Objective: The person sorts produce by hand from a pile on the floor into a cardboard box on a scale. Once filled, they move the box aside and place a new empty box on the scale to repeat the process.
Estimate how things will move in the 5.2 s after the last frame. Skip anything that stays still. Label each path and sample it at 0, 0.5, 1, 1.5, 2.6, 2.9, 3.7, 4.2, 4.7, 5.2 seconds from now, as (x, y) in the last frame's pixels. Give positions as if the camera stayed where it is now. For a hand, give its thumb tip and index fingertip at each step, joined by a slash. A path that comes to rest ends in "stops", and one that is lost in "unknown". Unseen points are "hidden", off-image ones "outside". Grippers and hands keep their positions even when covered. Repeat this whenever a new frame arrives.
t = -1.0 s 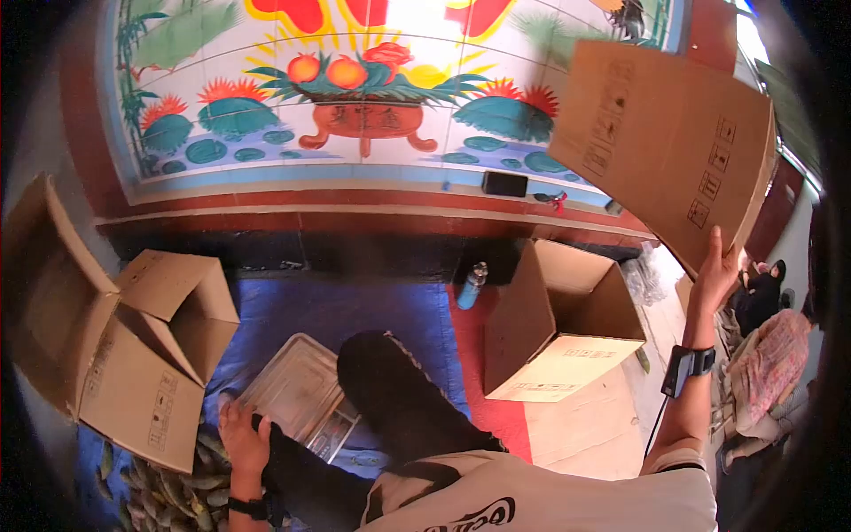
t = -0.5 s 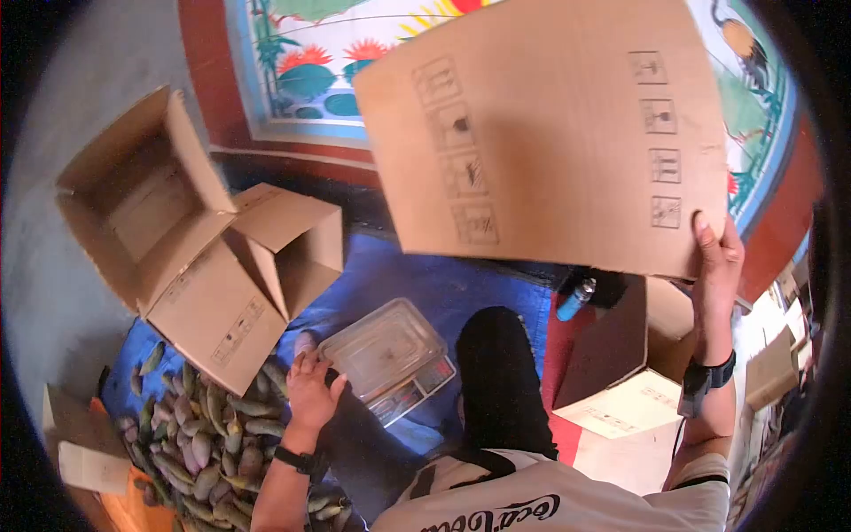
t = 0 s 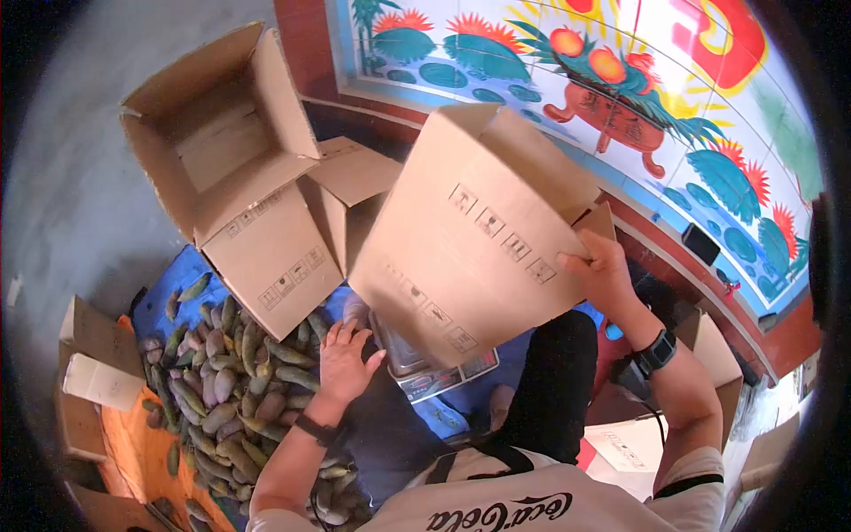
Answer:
empty open cardboard box: (472, 239) (446, 248) (454, 245) (438, 246) (436, 249) (439, 261) stops
open cardboard box containing produce: (658, 415) (658, 415) (658, 415) (658, 415) (658, 415) (658, 415) (658, 415) (681, 401) (689, 387) (698, 405)
left hand: (382, 355)/(368, 334) (369, 358)/(348, 329) (376, 356)/(356, 327) (379, 358)/(358, 330) (376, 360)/(361, 334) (364, 361)/(353, 329) (380, 354)/(355, 327) (378, 352)/(351, 330) (367, 350)/(343, 326) (361, 351)/(334, 317)
right hand: (563, 258)/(564, 247) (530, 295)/(539, 284) (524, 295)/(525, 276) (503, 308)/(517, 292) (526, 296)/(523, 264) (700, 400)/(704, 360) (646, 354)/(654, 332) (608, 396)/(613, 388) (604, 406)/(609, 401) (623, 507)/(623, 508)

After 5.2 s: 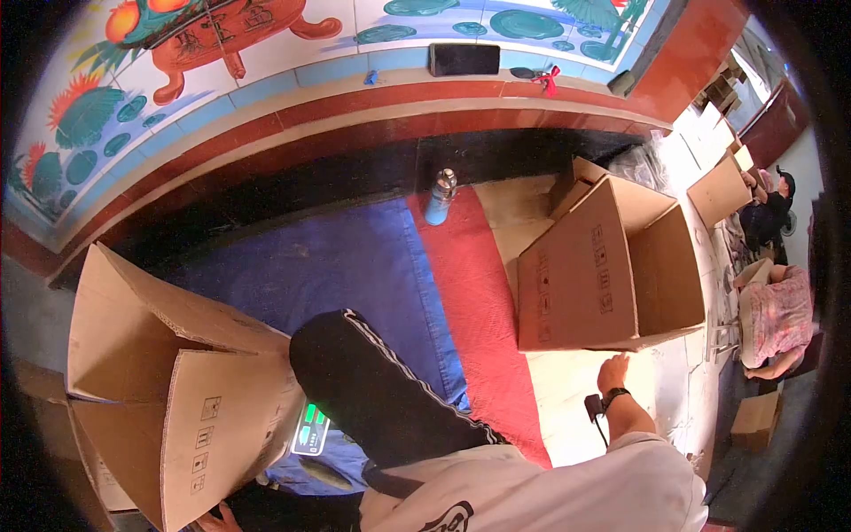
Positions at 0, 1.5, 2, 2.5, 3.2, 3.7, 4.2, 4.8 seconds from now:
left hand: (224, 499)/(187, 495) (241, 507)/(204, 493) (251, 518)/(214, 504) (236, 520)/(209, 511) outside outside outside outside
right hand: (597, 371)/(599, 369) (266, 343)/(249, 324) (265, 353)/(247, 333) (268, 342)/(245, 332) (272, 327)/(251, 313) (270, 325)/(250, 308) (273, 318)/(251, 302) (268, 326)/(252, 311)

